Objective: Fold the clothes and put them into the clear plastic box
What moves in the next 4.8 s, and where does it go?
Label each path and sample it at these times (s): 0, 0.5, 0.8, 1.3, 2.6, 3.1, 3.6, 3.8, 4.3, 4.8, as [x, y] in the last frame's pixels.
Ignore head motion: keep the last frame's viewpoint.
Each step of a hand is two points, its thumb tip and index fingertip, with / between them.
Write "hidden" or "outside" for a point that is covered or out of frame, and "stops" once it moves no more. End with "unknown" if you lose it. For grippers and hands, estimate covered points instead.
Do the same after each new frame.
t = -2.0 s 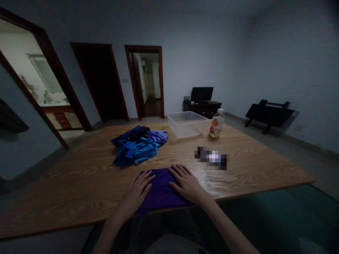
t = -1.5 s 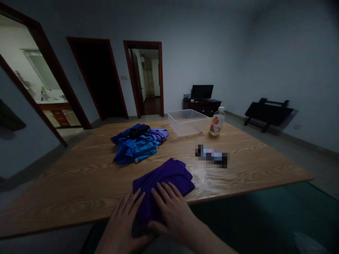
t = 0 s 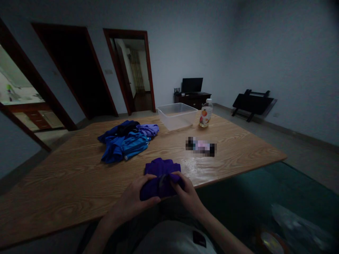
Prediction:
dark purple garment: [161, 179] [163, 179] [162, 176] [164, 176] [163, 182] [166, 154] [164, 151] [164, 152] [188, 139] [165, 148]
left hand: [159, 195]/[156, 178] [157, 187]/[157, 185] [151, 175]/[144, 167] [156, 181]/[153, 166] [162, 193]/[161, 174] [156, 149]/[155, 143] [159, 137]/[162, 138] [158, 136]/[160, 138] [153, 136]/[165, 142] [162, 138]/[162, 135]
right hand: [172, 180]/[168, 177] [173, 168]/[169, 167] [172, 161]/[171, 151] [168, 187]/[165, 167] [169, 193]/[167, 174] [169, 164]/[169, 158] [161, 161]/[161, 157] [161, 162]/[162, 159] [185, 155]/[174, 152] [167, 157]/[169, 149]

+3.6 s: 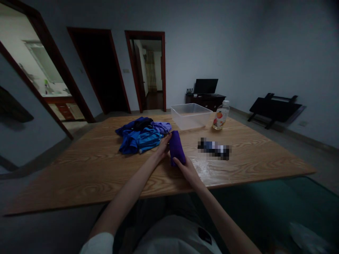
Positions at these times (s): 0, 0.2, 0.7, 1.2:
dark purple garment: [177, 149] [177, 149] [203, 139] [178, 146]
right hand: [174, 158]/[174, 154] [175, 159]/[175, 156] [200, 154]/[188, 150] [181, 155]/[182, 147]

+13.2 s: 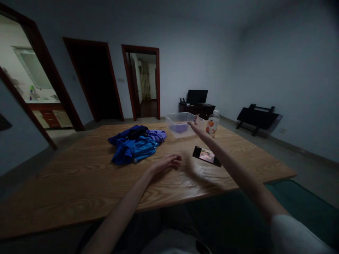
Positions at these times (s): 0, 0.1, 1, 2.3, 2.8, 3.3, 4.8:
lavender garment: [157, 135] [157, 135] [157, 135] [156, 133] [165, 139] [163, 141] [169, 148]
left hand: [178, 160]/[181, 159] [178, 158]/[180, 159] [160, 151]/[160, 147] [160, 144]/[158, 147] unknown
right hand: [187, 123]/[188, 120] [188, 130]/[189, 126] unknown

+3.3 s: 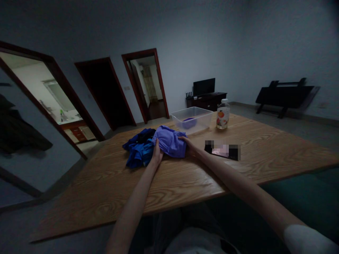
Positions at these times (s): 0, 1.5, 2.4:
lavender garment: [170, 142] [176, 147] [173, 146]
left hand: [157, 138]/[164, 136] [170, 143]/[171, 140] [167, 141]/[167, 137]
right hand: [178, 137]/[175, 138] [183, 129]/[177, 133] [175, 138]/[173, 139]

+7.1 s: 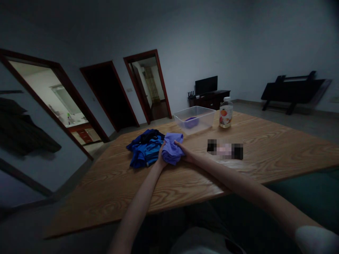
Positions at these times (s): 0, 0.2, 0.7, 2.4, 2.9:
left hand: [166, 140]/[171, 139] [168, 141]/[173, 142] [168, 141]/[173, 143] [174, 145]/[174, 142] [177, 146]/[175, 141]
right hand: [174, 141]/[170, 144] [176, 141]/[170, 144] [176, 140]/[171, 143] [173, 139]/[171, 140] [178, 136]/[173, 141]

